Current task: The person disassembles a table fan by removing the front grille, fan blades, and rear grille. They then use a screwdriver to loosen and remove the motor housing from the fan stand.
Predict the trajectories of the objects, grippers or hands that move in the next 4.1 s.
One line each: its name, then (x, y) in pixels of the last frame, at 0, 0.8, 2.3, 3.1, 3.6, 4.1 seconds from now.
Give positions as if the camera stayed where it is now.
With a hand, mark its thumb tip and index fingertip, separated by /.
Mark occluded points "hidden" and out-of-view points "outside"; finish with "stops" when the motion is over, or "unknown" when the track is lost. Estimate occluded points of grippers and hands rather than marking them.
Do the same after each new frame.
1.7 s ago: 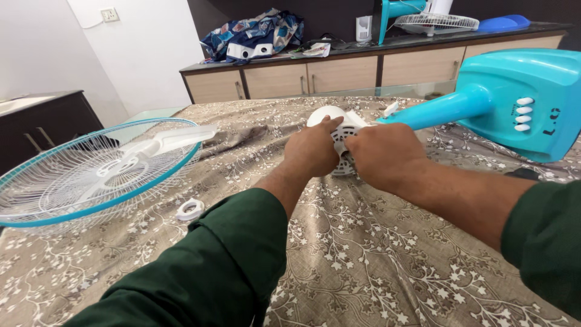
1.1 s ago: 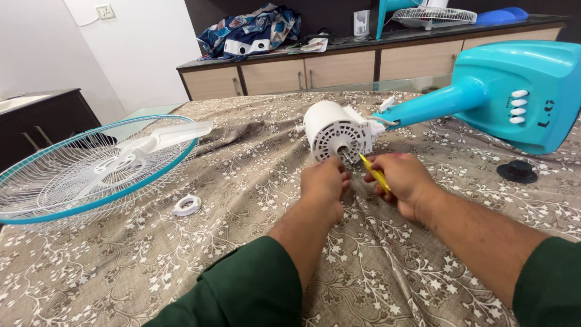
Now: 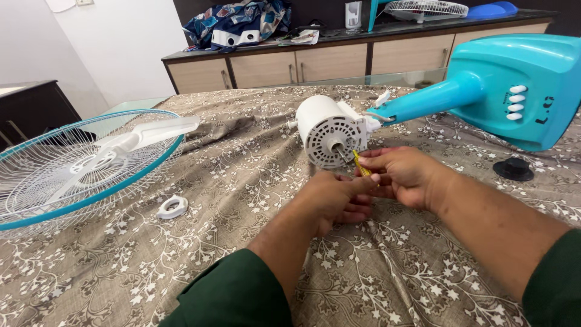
left hand: (374, 178)/(366, 191) (366, 171)/(366, 179) (363, 170)/(374, 172) (366, 171)/(356, 170) stops
right hand: (363, 159)/(361, 160) (361, 162)/(353, 165) stops

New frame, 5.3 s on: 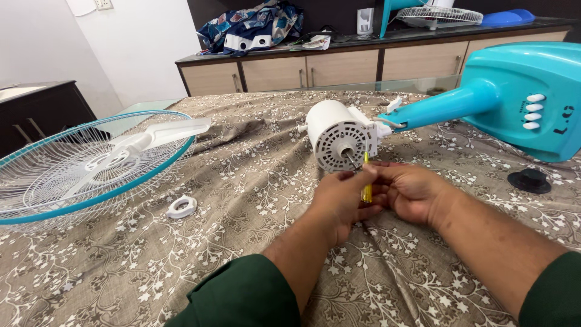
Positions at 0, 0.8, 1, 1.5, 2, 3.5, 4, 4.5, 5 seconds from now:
teal table fan body with white motor housing: (455, 103) (455, 103) (455, 103) (455, 103) (455, 103) (455, 103) (455, 103) (464, 102) (476, 88)
yellow screwdriver: (367, 170) (322, 140) (296, 148) (291, 154) (293, 154) (312, 144) (359, 167) (405, 148) (426, 148)
left hand: (371, 175)/(361, 175) (322, 150)/(335, 167) (302, 149)/(317, 162) (303, 152)/(313, 161) (305, 153)/(313, 160) (314, 150)/(330, 159) (364, 164)/(362, 178) (358, 178)/(367, 154) (364, 58)/(359, 76)
right hand: (369, 164)/(360, 169) (363, 150)/(366, 148) (357, 153)/(363, 148) (356, 151)/(362, 146) (357, 150)/(363, 149) (356, 162)/(364, 155) (370, 154)/(364, 185) (413, 155)/(405, 174) (435, 153)/(433, 150)

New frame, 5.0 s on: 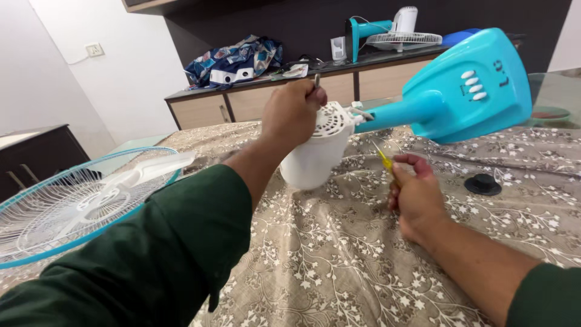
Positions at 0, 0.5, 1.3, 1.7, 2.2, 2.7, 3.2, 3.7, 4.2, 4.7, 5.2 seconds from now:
teal table fan body with white motor housing: (418, 110) (371, 125) (333, 111) stops
yellow screwdriver: (388, 163) (392, 108) (309, 101) (298, 98) (301, 107) (300, 106) (300, 104) (298, 107) (301, 106) (296, 106) (301, 100)
left hand: (320, 91)/(319, 106) (298, 112)/(296, 115) (273, 108)/(291, 114) (286, 45)/(315, 49) (305, 81)/(302, 80) (295, 74)/(308, 65) (291, 73)/(312, 62) (304, 72)/(305, 81) (307, 83)/(299, 78) (295, 75)/(300, 65) (291, 78)/(303, 57)
right hand: (396, 168)/(394, 165) (405, 106)/(395, 107) (303, 82)/(301, 99) (297, 97)/(302, 104) (299, 110)/(293, 109) (304, 113)/(293, 113) (306, 107)/(296, 115) (299, 113)/(293, 115) (300, 114)/(294, 104) (303, 110)/(292, 115) (306, 104)/(297, 107)

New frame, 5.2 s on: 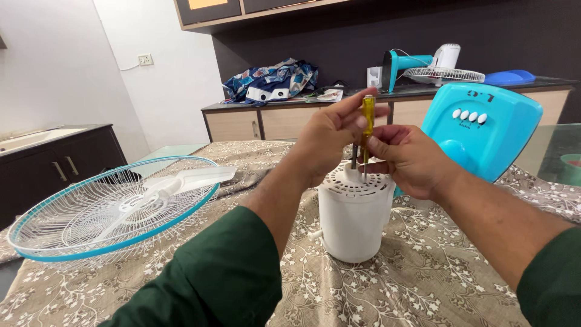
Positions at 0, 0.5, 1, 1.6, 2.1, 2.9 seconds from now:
yellow screwdriver: (367, 134) (361, 136) (362, 141) (363, 140) (355, 140) (361, 142)
left hand: (364, 113)/(375, 94) (379, 123)/(359, 119) (374, 112)/(366, 107) (372, 109)/(381, 101) (377, 109)/(346, 116) (372, 107)/(351, 108)
right hand: (369, 138)/(358, 139) (361, 148)/(357, 141) (369, 148)/(358, 147) (367, 143)/(353, 150) (357, 150)/(353, 145) (361, 150)/(357, 146)

